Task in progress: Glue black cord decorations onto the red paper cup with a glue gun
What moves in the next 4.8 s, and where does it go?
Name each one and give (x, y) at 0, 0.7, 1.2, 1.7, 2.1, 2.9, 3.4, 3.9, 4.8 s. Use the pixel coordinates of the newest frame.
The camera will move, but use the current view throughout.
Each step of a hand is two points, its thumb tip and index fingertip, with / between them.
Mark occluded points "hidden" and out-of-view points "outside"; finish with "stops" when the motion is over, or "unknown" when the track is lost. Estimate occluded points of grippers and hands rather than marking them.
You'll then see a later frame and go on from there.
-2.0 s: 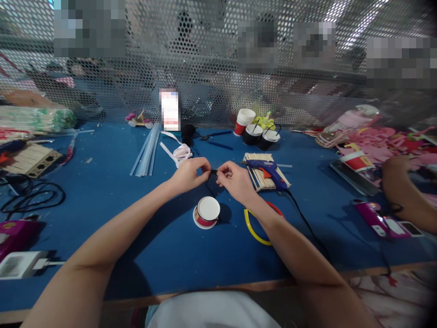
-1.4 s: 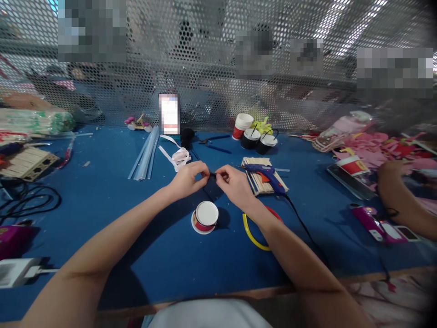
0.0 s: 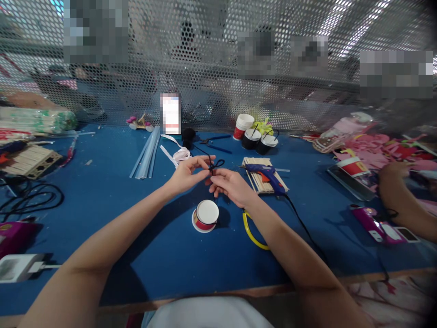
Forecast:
black cord: (212, 169) (211, 169) (216, 176) (213, 180) (215, 173) (214, 170) (216, 174) (214, 170) (214, 170)
left hand: (210, 173)/(207, 170) (193, 153)/(192, 151) (212, 179)/(212, 179) (213, 182)/(209, 181) (210, 174)/(207, 173) (210, 170)/(209, 173) (214, 171)/(208, 175) (213, 173)/(207, 176) (211, 176)/(207, 178)
right hand: (211, 178)/(209, 176) (226, 178)/(219, 178) (221, 179)/(215, 179) (216, 179)/(214, 180) (222, 171)/(222, 171) (229, 163)/(231, 163) (230, 165)/(228, 163) (225, 170)/(221, 155) (239, 160)/(229, 152)

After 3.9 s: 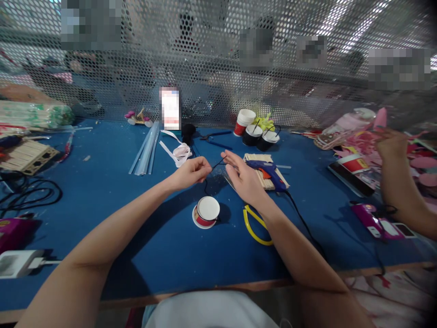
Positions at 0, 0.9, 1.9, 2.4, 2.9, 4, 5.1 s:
black cord: (215, 166) (215, 167) (215, 167) (215, 171) (217, 171) (207, 160) (214, 176)
left hand: (213, 169)/(208, 173) (211, 172)/(208, 174) (213, 175)/(208, 177) (212, 173)/(208, 176) (211, 171)/(206, 173) (185, 146)/(184, 148) (188, 146)/(194, 144)
right hand: (227, 166)/(222, 151) (241, 156)/(231, 148) (231, 164)/(224, 149) (224, 167)/(223, 162) (236, 158)/(230, 163) (223, 172)/(224, 179) (238, 192)/(235, 197)

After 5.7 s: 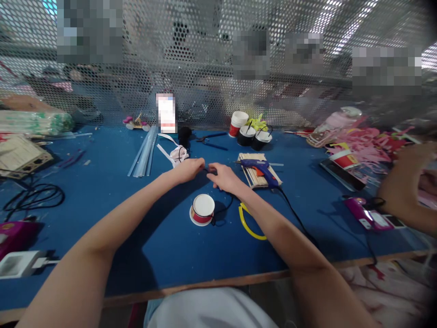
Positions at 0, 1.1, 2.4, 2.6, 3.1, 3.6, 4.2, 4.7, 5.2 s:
red paper cup: (202, 210) (202, 210) (209, 206) (208, 204) (209, 196) (207, 193) stops
black cord: (206, 169) (207, 174) (221, 197) (221, 197) (221, 192) (213, 189) stops
blue hot glue gun: (262, 168) (262, 168) (260, 167) (259, 166) (270, 159) (249, 189) (243, 195) stops
left hand: (202, 169)/(204, 171) (205, 174)/(203, 176) (214, 206)/(215, 194) (213, 201)/(215, 192) (215, 198)/(209, 184) (209, 195)/(207, 181) stops
right hand: (208, 175)/(206, 171) (208, 173)/(209, 178) (263, 174)/(262, 171) (263, 176)/(264, 172) (262, 173)/(265, 169) (237, 198)/(234, 199) (233, 206)/(231, 206) stops

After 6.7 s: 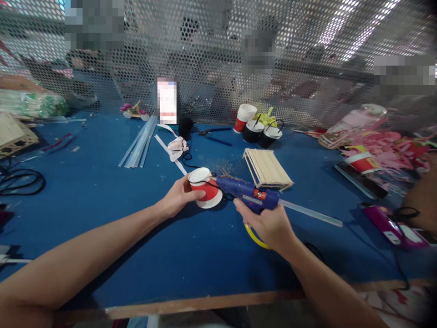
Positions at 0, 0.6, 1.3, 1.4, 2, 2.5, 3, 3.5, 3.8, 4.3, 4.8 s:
red paper cup: (205, 188) (205, 188) (205, 188) (205, 188) (206, 189) (204, 188) (201, 188) (205, 194) (206, 202) (209, 206) (210, 209)
black cord: (210, 184) (210, 185) (211, 186) (211, 186) (211, 186) (211, 182) (209, 183) (215, 187) (218, 193) (226, 199) (227, 199)
blue hot glue gun: (250, 193) (250, 194) (251, 192) (250, 194) (252, 190) (271, 165) (266, 158) (274, 167) stops
left hand: (207, 193)/(208, 175) (206, 194)/(208, 176) (206, 194)/(208, 176) (206, 194)/(209, 176) (206, 195)/(209, 177) (204, 190)/(206, 176) (202, 191)/(203, 175) (205, 197)/(205, 179) (209, 200)/(214, 186) (209, 205)/(217, 192) (210, 209)/(218, 194)
right hand: (237, 208)/(232, 207) (239, 204)/(234, 208) (239, 204)/(235, 203) (237, 206)/(235, 205) (239, 201)/(244, 213) (262, 173)/(262, 175) (265, 160)/(274, 168) (217, 197)/(222, 190) (222, 201)/(225, 207) (232, 199)/(233, 201) (233, 200)/(233, 202)

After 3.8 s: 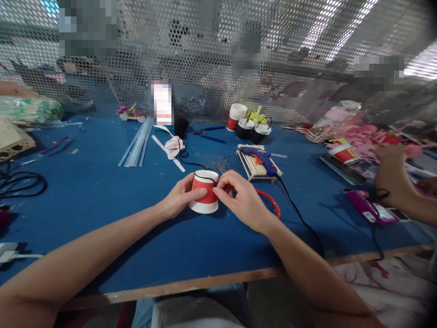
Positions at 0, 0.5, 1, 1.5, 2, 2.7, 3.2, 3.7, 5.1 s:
black cord: (214, 183) (222, 188) (223, 188) (223, 186) (218, 184) (215, 184) (216, 183) (215, 180) (210, 182)
left hand: (207, 189)/(210, 178) (207, 194)/(213, 183) (207, 197)/(214, 185) (207, 197)/(216, 187) (206, 191)/(210, 183) (208, 192)/(205, 170) (210, 193)/(206, 167) (206, 192)/(205, 174) (203, 187)/(199, 162)
right hand: (218, 189)/(221, 194) (226, 187)/(228, 189) (228, 188)/(228, 190) (226, 187)/(220, 182) (221, 186)/(217, 184) (217, 186)/(215, 184) (220, 186)/(218, 184) (219, 182)/(218, 181) (221, 189)/(225, 202)

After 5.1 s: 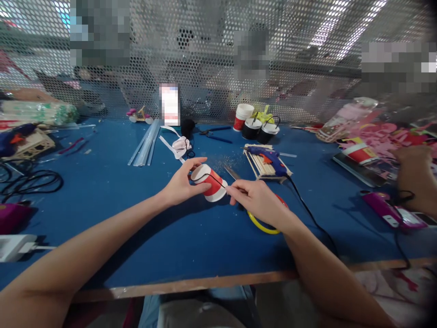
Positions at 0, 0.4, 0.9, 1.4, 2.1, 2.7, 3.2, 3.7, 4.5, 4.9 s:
red paper cup: (210, 184) (214, 192) (213, 199) (214, 192) (211, 192) stops
black cord: (216, 180) (217, 183) (213, 186) (219, 183) (217, 185) (213, 185) (208, 172) stops
blue hot glue gun: (270, 158) (270, 158) (270, 158) (270, 158) (261, 167) (254, 175) (252, 189) (250, 190) (252, 187) (252, 185)
left hand: (210, 186)/(206, 161) (214, 194)/(213, 164) (217, 196)/(214, 170) (216, 196)/(212, 168) (209, 196)/(210, 167) (205, 197)/(207, 171) stops
right hand: (228, 188)/(232, 201) (235, 176)/(235, 172) (218, 195)/(211, 180) (278, 148)/(278, 154) unknown

